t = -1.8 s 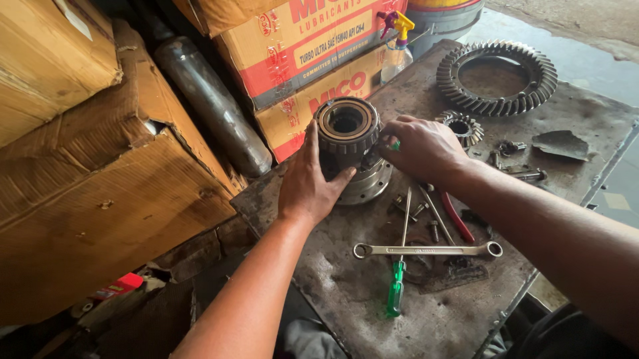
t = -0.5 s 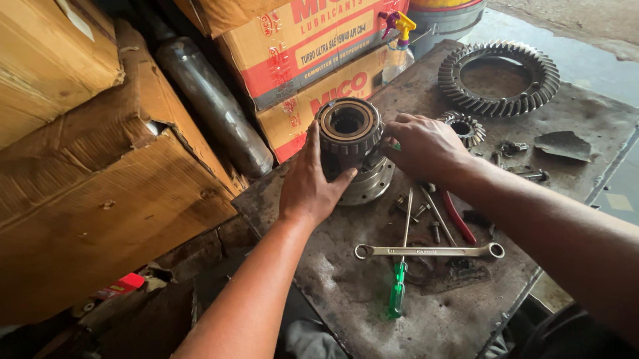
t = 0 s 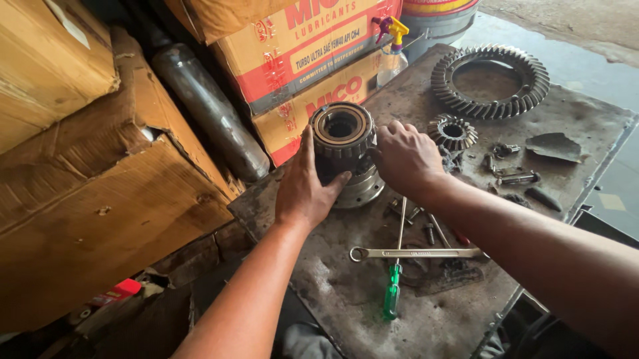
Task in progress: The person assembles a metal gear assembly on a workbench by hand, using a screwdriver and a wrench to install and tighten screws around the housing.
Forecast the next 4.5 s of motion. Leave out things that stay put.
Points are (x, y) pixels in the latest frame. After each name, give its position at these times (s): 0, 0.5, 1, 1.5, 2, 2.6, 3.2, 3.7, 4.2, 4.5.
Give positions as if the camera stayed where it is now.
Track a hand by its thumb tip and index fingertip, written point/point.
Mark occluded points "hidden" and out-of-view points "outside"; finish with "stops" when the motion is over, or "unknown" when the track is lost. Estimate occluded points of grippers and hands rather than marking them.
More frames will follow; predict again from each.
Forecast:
silver double-ended ring wrench: (423, 253) (423, 253) (423, 253) (423, 253) (423, 253) (423, 253) (426, 244) (454, 161) (442, 130) (420, 233)
small steel bolt: (373, 151) (378, 154) (365, 162) (367, 162) (368, 163) (366, 164) (375, 153) stops
left hand: (349, 176)/(303, 124) (350, 177)/(304, 126) (349, 176)/(303, 125) (348, 178)/(303, 126) (348, 178)/(303, 126) (346, 178)/(303, 125) (366, 164)/(310, 118) (362, 164)/(295, 126) (357, 168)/(296, 140) (358, 167)/(295, 142)
right hand: (369, 150)/(383, 140) (375, 155)/(382, 140) (362, 170)/(365, 160) (366, 172)/(369, 160) (368, 173)/(368, 158) (364, 174)/(372, 161) (389, 250)/(389, 244) (394, 161)/(404, 166) (371, 155)/(389, 154) (371, 176)/(369, 186)

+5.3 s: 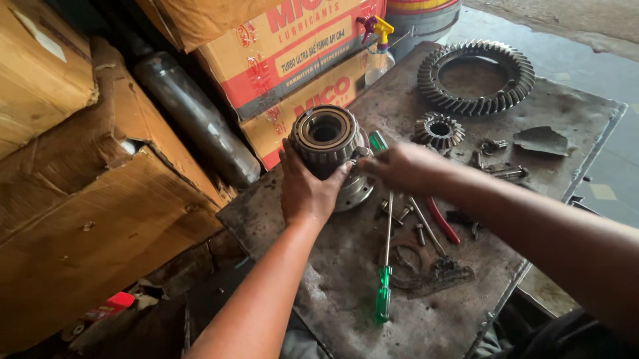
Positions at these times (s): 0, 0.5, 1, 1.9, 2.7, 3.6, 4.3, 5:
silver double-ended ring wrench: (424, 179) (421, 188) (417, 197) (425, 159) (433, 167) (412, 216) (437, 137) (419, 177)
left hand: (350, 164)/(280, 140) (339, 158)/(285, 139) (341, 158)/(285, 139) (352, 160)/(289, 126) (350, 154)/(281, 132) (345, 157)/(281, 134) (347, 158)/(282, 134) (347, 157)/(286, 136)
right hand: (358, 163)/(372, 179) (347, 171)/(357, 157) (353, 173)/(357, 159) (395, 106)/(385, 133) (357, 156)/(372, 151) (362, 159)/(359, 175) (355, 153)/(371, 152) (358, 175)/(367, 177)

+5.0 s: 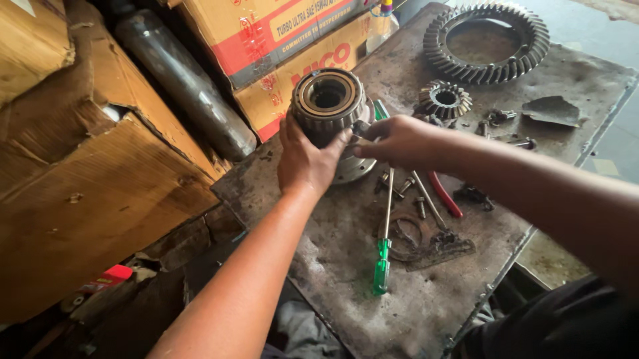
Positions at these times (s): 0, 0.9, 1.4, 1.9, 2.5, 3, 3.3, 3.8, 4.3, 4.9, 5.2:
silver double-ended ring wrench: (424, 152) (414, 193) (440, 132) (447, 111) (449, 142) (440, 144) (440, 146) (441, 145) (443, 83) (436, 110) (445, 116)
left hand: (348, 130)/(283, 108) (364, 116)/(334, 63) (358, 97)/(301, 69) (358, 115)/(341, 78) (364, 120)/(345, 74) (337, 169)/(360, 88) (340, 166)/(360, 89) (343, 165)/(363, 91) (365, 140)/(353, 79) (353, 137)/(354, 75) (358, 137)/(353, 73)
right hand: (359, 149)/(368, 153) (360, 149)/(356, 162) (369, 137)/(376, 132) (372, 124)/(390, 122) (376, 133)/(391, 133) (376, 134)/(388, 138) (375, 131)/(382, 146) (375, 128)/(389, 152) (362, 118)/(389, 115) (368, 112)/(388, 119) (377, 107)/(393, 118)

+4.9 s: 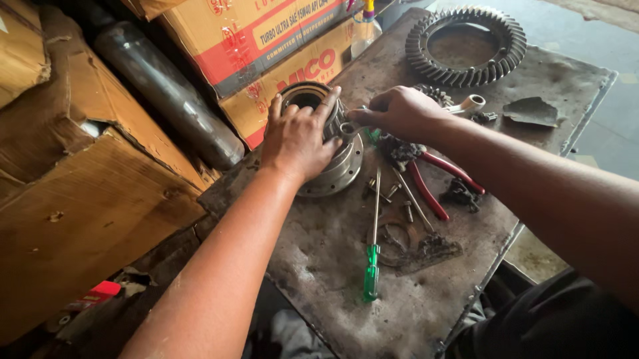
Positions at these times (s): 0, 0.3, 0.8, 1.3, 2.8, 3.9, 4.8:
silver double-ended ring wrench: (417, 116) (427, 121) (424, 106) (429, 113) (431, 131) (420, 87) (422, 138)
left hand: (337, 144)/(334, 83) (341, 144)/(334, 81) (354, 150)/(331, 81) (353, 137)/(333, 76) (345, 158)/(339, 80) (340, 134)/(336, 79) (351, 157)/(333, 76)
right hand: (350, 120)/(371, 126) (359, 115)/(377, 124) (350, 118)/(372, 116) (350, 130)/(368, 123) (358, 135)/(381, 145) (348, 131)/(371, 120) (360, 144)/(375, 143)

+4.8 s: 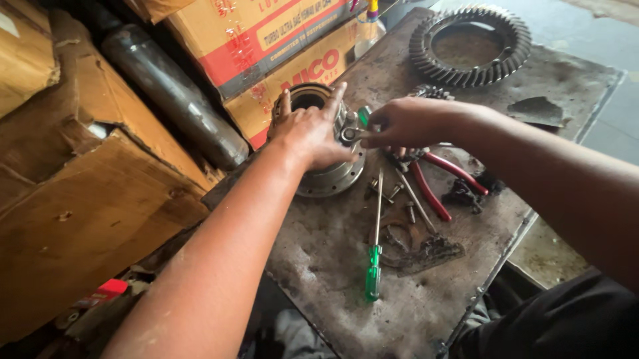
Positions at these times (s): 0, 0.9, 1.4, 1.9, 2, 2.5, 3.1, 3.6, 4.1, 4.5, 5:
silver double-ended ring wrench: (424, 138) (398, 200) (401, 195) (437, 114) (430, 111) (424, 99) (412, 189) (421, 89) (425, 140) (420, 153) (423, 92)
left hand: (353, 158)/(334, 76) (343, 127)/(336, 79) (353, 120)/(336, 77) (348, 123)/(335, 76) (349, 124)/(336, 77) (347, 127)/(335, 77) (351, 127)/(335, 77) (345, 129)/(336, 76) (348, 126)/(337, 75) (348, 123)/(335, 74) (348, 131)/(335, 75)
right hand: (362, 145)/(377, 143) (357, 138)/(353, 162) (358, 132)/(354, 154) (359, 123)/(383, 127) (357, 123)/(379, 123) (351, 124)/(371, 117) (357, 133)/(358, 150) (351, 124)/(361, 119) (363, 134)/(370, 147) (356, 135)/(360, 149) (349, 130)/(371, 122)

